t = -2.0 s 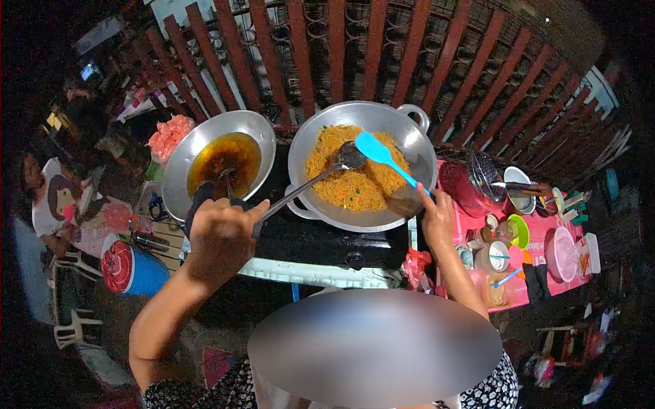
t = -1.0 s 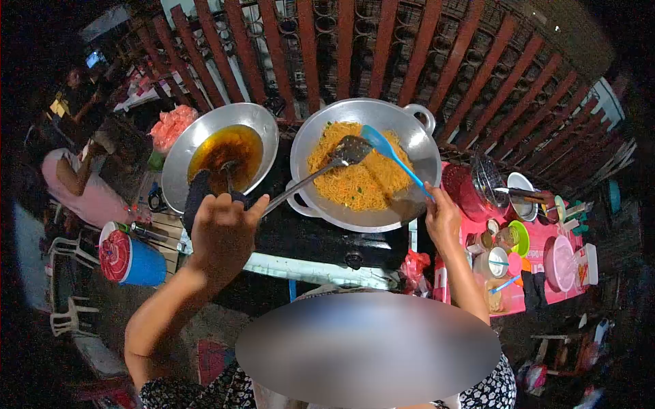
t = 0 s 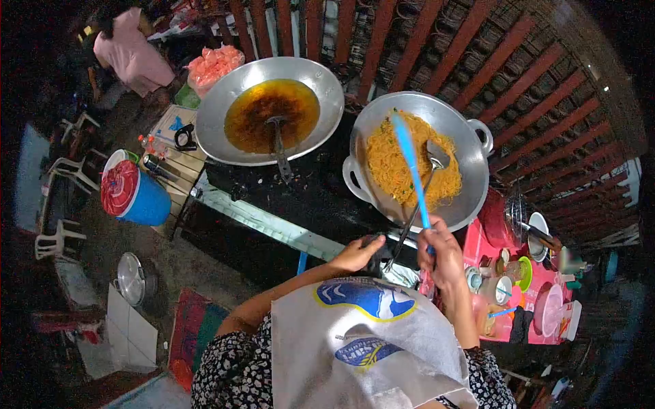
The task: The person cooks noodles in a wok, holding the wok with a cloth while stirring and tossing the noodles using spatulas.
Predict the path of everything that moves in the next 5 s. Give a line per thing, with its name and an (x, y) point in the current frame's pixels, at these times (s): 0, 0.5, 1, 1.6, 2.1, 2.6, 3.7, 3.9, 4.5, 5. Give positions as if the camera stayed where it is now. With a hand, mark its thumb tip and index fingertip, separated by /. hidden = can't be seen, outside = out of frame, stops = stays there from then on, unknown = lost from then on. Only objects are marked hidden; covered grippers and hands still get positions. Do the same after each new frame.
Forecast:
blue plastic spatula: (413, 172) (330, 192) (328, 158) (328, 158) (328, 158) (328, 158) (328, 158) (328, 158) (328, 158) hidden
long-handled metal spatula: (420, 202) (420, 202) (420, 202) (482, 177) (485, 167) (497, 165) (505, 143) (467, 159) (499, 132) (447, 138)
dark gray cloth: (375, 256) (308, 263) (280, 235) (322, 190) (334, 183) (337, 182) (342, 186) (342, 183) (347, 187) (342, 178)
yellow fried noodles: (411, 161) (411, 161) (411, 161) (411, 161) (409, 160) (410, 161) (408, 164) (406, 168) (410, 163) (402, 177)
left hand: (384, 239)/(381, 240) (308, 271)/(313, 269) (269, 233)/(287, 232) (339, 199)/(337, 189) (358, 185)/(356, 179) (359, 185)/(360, 182) (358, 182)/(357, 178) (360, 183)/(360, 178) (362, 184)/(362, 178) (351, 168)/(355, 173)
right hand: (427, 230)/(421, 220) (328, 217)/(329, 210) (352, 210)/(358, 185) (490, 189)/(491, 178) (491, 171)/(494, 168) (506, 166)/(505, 170) (501, 143)/(501, 142) (445, 158)/(444, 154) (494, 135)/(489, 130) (442, 141)/(439, 138)

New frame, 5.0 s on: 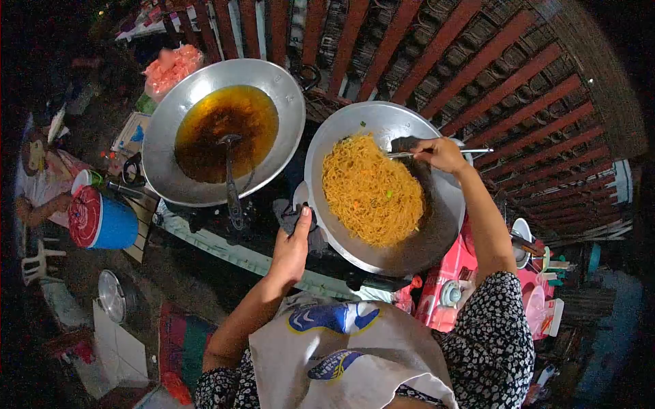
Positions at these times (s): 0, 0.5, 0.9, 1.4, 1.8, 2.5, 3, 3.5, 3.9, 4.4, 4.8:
long-handled metal spatula: (425, 153) (492, 152) (458, 184) (486, 165) (431, 176) (482, 157) (449, 200) (486, 178) (485, 160) (472, 177) (476, 145)
dark gray cloth: (297, 219) (292, 219) (293, 219) (296, 222) (295, 221) (295, 217) (297, 216) (297, 216) (288, 222) (203, 362) (235, 326)
left hand: (305, 210)/(313, 208) (301, 209)/(310, 207) (304, 208)/(313, 208) (308, 215)/(314, 209) (308, 221)/(313, 215) (311, 220)/(307, 210) (313, 221)/(309, 209) (313, 220)/(305, 203) (305, 227)/(296, 215) (226, 323)/(199, 294) (187, 319)/(161, 302)
right hand: (418, 157)/(415, 152) (490, 156)/(486, 150) (441, 185)/(440, 180) (480, 169)/(479, 159) (415, 178)/(416, 172) (480, 161)/(480, 155) (427, 199)/(429, 195) (474, 183)/(476, 174) (477, 162)/(476, 157) (457, 176)/(458, 171) (474, 148)/(475, 141)

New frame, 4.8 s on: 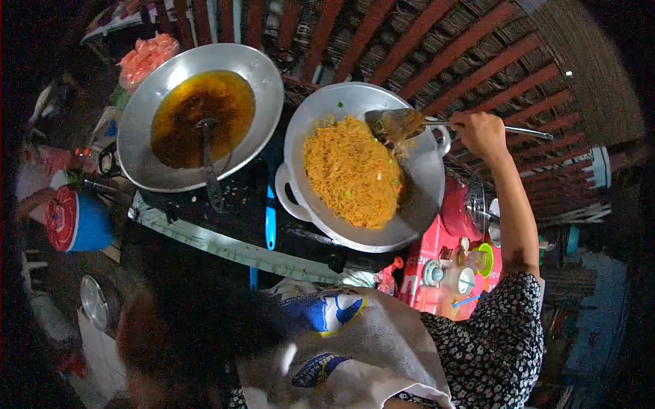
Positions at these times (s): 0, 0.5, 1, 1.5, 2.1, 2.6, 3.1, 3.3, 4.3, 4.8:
long-handled metal spatula: (455, 125) (435, 122) (439, 166) (443, 155) (472, 161) (433, 180) (465, 153) (470, 152) (449, 173) (465, 152)
dark gray cloth: (225, 317) (261, 207) (280, 203) (280, 203) (279, 204) (281, 201) (276, 206) stops
dark-handled metal turner: (208, 165) (216, 156) (224, 153) stops
left hand: (175, 314)/(146, 299) (265, 203)/(274, 200) (292, 198)/(288, 190) (292, 199)/(291, 191) (292, 196)/(293, 189) (290, 194)/(291, 184) (293, 199)/(282, 188) (295, 201)/(290, 194) stops
right hand: (454, 128)/(454, 121) (431, 128)/(431, 123) (425, 165)/(428, 160) (435, 158)/(436, 153) (464, 164)/(466, 160) (418, 176)/(419, 175) (455, 152)/(447, 144) (468, 153)/(463, 148) (447, 172)/(447, 167) (464, 153)/(462, 151)

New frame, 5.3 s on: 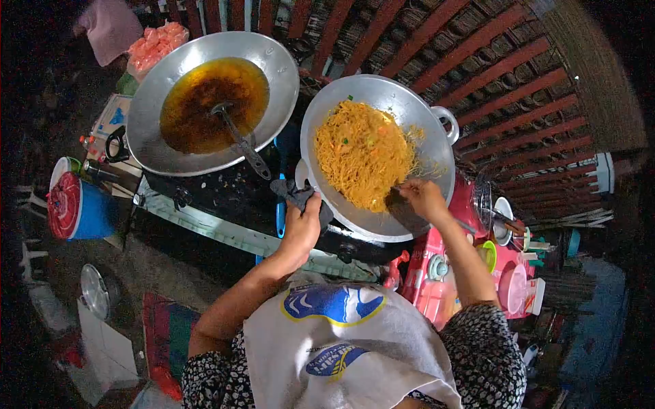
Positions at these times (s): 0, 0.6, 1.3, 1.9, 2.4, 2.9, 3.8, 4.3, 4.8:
long-handled metal spatula: (418, 198) (448, 188) (470, 162) (485, 194) (416, 205) (458, 196) (410, 177) (417, 209) (417, 209)
dark gray cloth: (300, 198) (300, 197) (301, 196) (302, 196) (301, 197) (300, 201) (230, 259) (342, 277) (327, 321)
yellow fried noodles: (364, 155) (371, 153) (369, 153) (365, 153) (369, 143) (377, 150) stops
left hand: (315, 194)/(313, 188) (318, 195)/(315, 190) (319, 197)/(316, 193) (319, 196)/(317, 190) (320, 198)/(320, 192) (320, 200)/(318, 194) (245, 267)/(256, 244) (359, 307)/(343, 249) (337, 320)/(349, 300)
right hand: (405, 194)/(407, 188) (440, 189)/(443, 183) (471, 162)/(468, 156) (481, 194)/(482, 190) (407, 194)/(407, 188) (451, 193)/(449, 188) (419, 206)/(423, 189) (352, 284)/(340, 275) (352, 332)/(340, 307)

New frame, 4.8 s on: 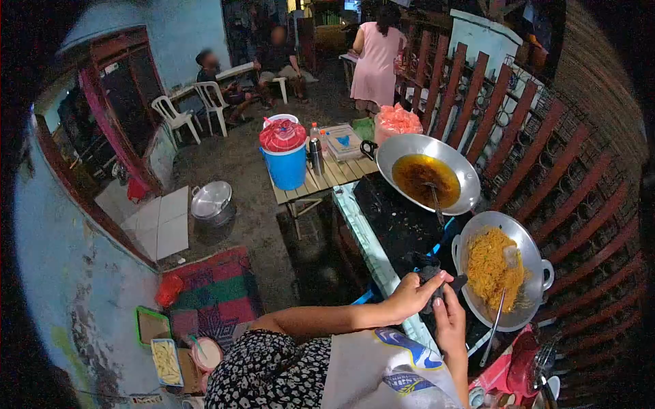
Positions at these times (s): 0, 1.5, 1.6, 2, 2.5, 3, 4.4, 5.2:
long-handled metal spatula: (501, 303) (501, 303) (501, 303) (501, 303) (500, 306) (540, 276) (557, 273) (544, 271)
dark gray cloth: (432, 281) (388, 272) (389, 277) (446, 263) (422, 266) (436, 250) (443, 239) (443, 239)
left hand: (443, 274)/(450, 281) (221, 133)/(232, 123) (225, 139)/(253, 116) (401, 238)/(426, 215) (430, 261)/(435, 262) (445, 246)/(448, 250) (456, 244)/(455, 243) (455, 245)/(454, 245)
right hand: (437, 301)/(444, 280) (395, 275)/(402, 269) (395, 279)/(403, 275) (440, 270)/(459, 266) (498, 307)/(505, 309) (539, 280)/(540, 276) (560, 277)/(558, 275) (543, 275)/(544, 273)

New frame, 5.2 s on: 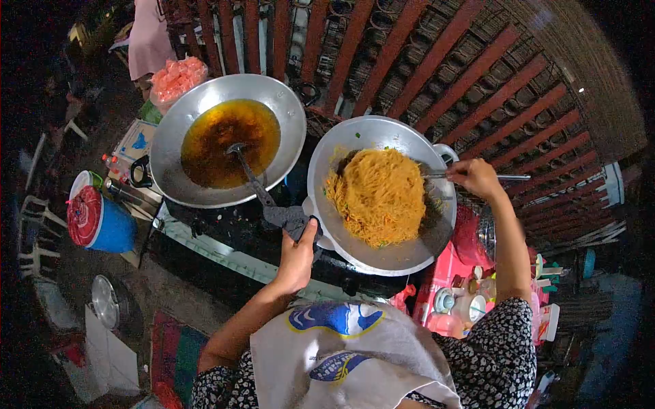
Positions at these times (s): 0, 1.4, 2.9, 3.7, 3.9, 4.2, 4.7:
long-handled metal spatula: (450, 175) (484, 174) (428, 235) (463, 193) (482, 218) (407, 241) (458, 220)
yellow fried noodles: (377, 196) (372, 202) (364, 193) (362, 197) (365, 197) (370, 187) (373, 192)
left hand: (311, 222)/(309, 215) (314, 229)/(307, 217) (319, 232)/(309, 219) stops
right hand: (451, 179)/(450, 174) (475, 176)/(476, 172) (404, 223)/(404, 216) (463, 199)/(458, 191) (469, 223)/(470, 216) (391, 229)/(391, 222) (453, 223)/(450, 212)

